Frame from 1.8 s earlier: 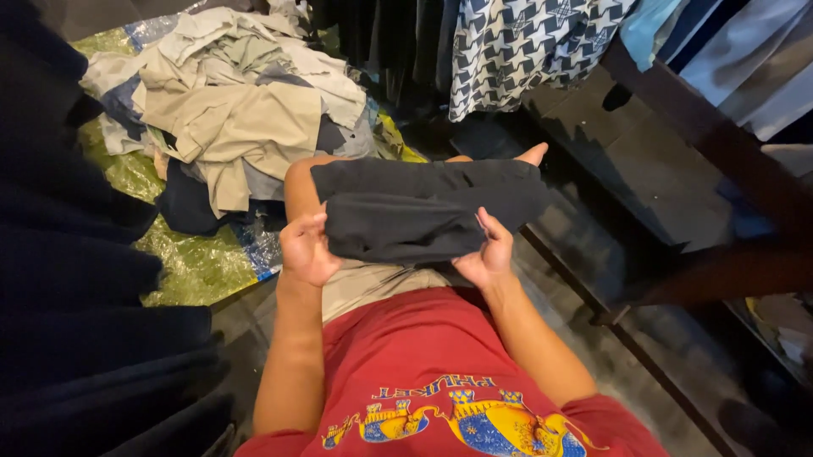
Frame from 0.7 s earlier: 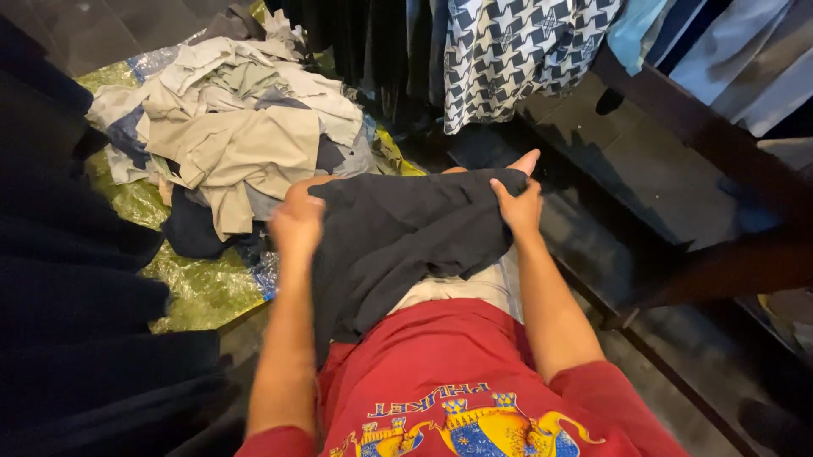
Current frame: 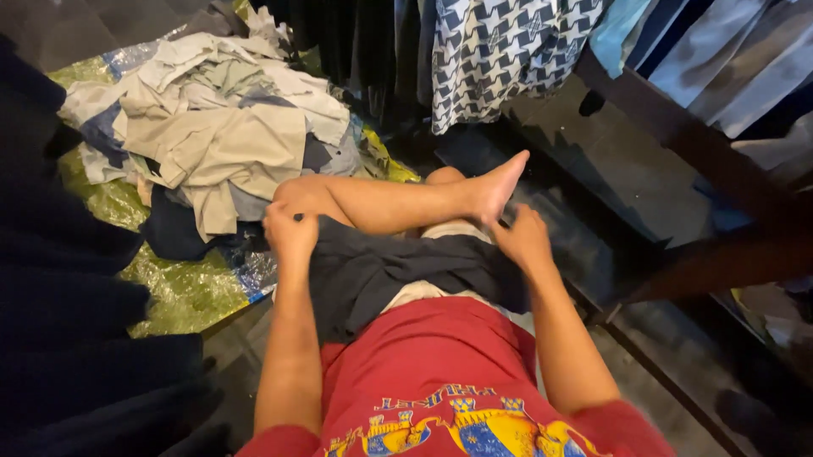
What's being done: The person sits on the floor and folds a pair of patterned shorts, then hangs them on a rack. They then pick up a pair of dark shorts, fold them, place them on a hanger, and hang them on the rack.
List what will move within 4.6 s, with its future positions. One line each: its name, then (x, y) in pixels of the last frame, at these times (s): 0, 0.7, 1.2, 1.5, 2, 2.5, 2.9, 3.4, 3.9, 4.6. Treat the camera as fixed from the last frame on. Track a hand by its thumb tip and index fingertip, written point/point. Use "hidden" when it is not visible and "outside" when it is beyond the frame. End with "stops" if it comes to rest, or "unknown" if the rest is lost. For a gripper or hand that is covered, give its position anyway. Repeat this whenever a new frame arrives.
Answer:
dark shorts: (404, 267) (399, 237) (404, 28) (426, 191) (409, 267) (419, 255) (471, 280) stops
white clip hanger: hidden hidden hidden hidden hidden hidden hidden outside outside (453, 228)
left hand: (309, 214)/(283, 204) (278, 154)/(265, 159) (133, 9)/outside (273, 252)/(286, 241) (258, 225)/(257, 210) (327, 232)/(290, 211) (403, 145)/(402, 115) outside outside (368, 226)/(370, 225)
right hand: (486, 218)/(515, 213) (484, 210)/(496, 201) unknown

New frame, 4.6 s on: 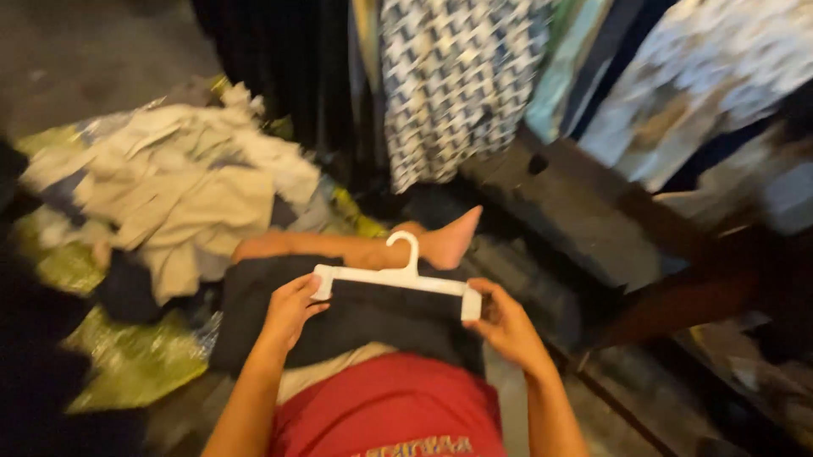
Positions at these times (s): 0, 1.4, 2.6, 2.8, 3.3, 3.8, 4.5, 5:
dark shorts: (356, 317) (315, 308) (279, 285) (311, 293) (362, 299) (378, 294) (378, 298) (370, 301)
white clip hanger: (401, 278) (408, 263) (362, 257) (359, 258) (351, 259) (360, 254) (352, 260) (358, 254)
left hand: (320, 280)/(323, 278) (262, 273)/(246, 272) (277, 261)/(270, 249) (269, 261)/(259, 250) (369, 259)/(372, 243) (425, 260)/(427, 252) (275, 266)/(264, 268) (265, 263)/(257, 264)
right hand: (465, 323)/(470, 286) (356, 258)/(370, 247) (294, 250)/(298, 253) (308, 246)/(312, 218) (427, 271)/(460, 257) (416, 286)/(432, 263) (403, 270)/(417, 254) (416, 268)/(428, 257)

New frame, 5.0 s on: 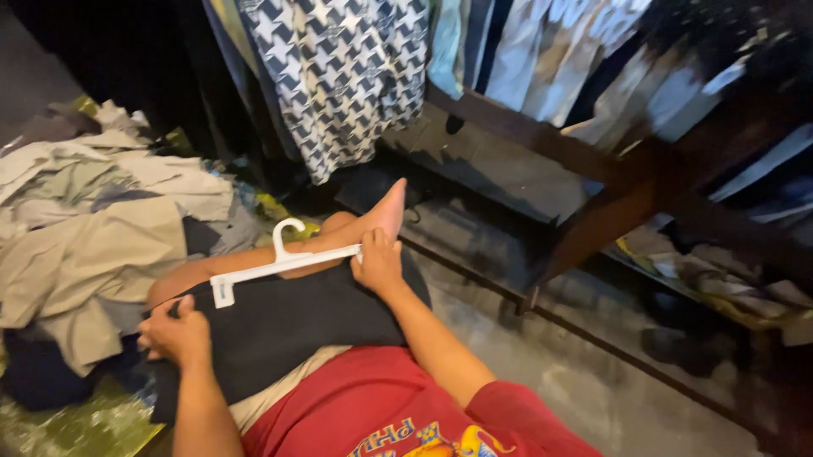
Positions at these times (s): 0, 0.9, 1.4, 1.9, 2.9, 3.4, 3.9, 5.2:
dark shorts: (292, 324) (286, 322) (278, 332) (282, 323) (306, 319) (296, 325) (297, 324) (308, 247)
white clip hanger: (290, 263) (290, 272) (287, 276) (281, 270) (297, 268) (291, 270) (286, 275) (257, 50)
left hand: (187, 301)/(179, 305) (375, 253)/(364, 247) (384, 257)/(371, 268) (372, 245)/(364, 253) (185, 296)/(181, 303) (229, 292)/(209, 285) (232, 307)/(203, 298) (202, 118)/(166, 116)
right hand: (355, 259)/(365, 245) (382, 267)/(399, 257) (379, 276)/(382, 262) (374, 281)/(371, 278) (388, 241)/(397, 233) (343, 267)/(356, 240) (347, 268)/(346, 254) (178, 185)/(240, 53)

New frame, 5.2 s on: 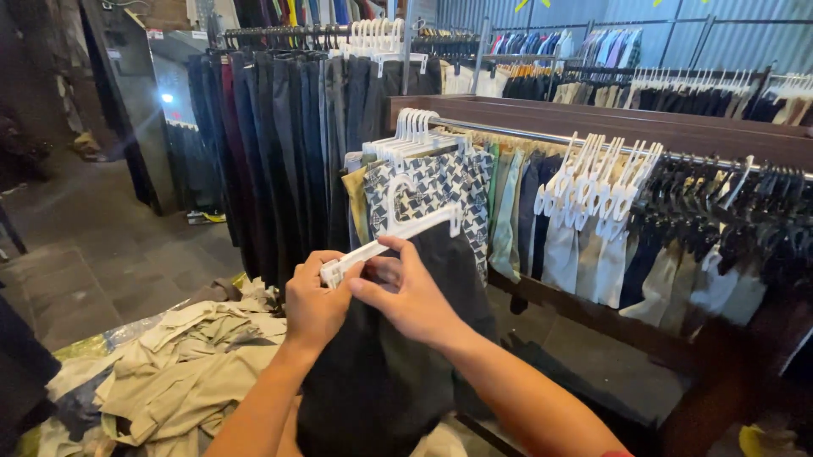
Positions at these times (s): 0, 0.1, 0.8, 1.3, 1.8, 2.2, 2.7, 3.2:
dark shorts: (394, 355) (404, 336) (419, 249) (427, 213) (417, 219) (417, 214) (432, 210) (432, 210)
white clip hanger: (394, 237) (403, 228) (435, 160) (437, 132) (438, 142) (431, 143) (438, 147) (438, 147)
left hand: (360, 266)/(345, 265) (371, 261)/(356, 256) (410, 219)/(396, 192) (411, 171)/(408, 154) (383, 213)/(377, 189) (384, 214)/(378, 192) (381, 244)/(379, 211) (328, 402)/(320, 375)
right hand: (356, 285)/(386, 239) (343, 276)/(385, 223) (389, 171)/(414, 162) (402, 138)/(423, 132) (418, 138)/(451, 139) (417, 140)/(439, 142) (376, 208)/(393, 194) (351, 374)/(358, 349)

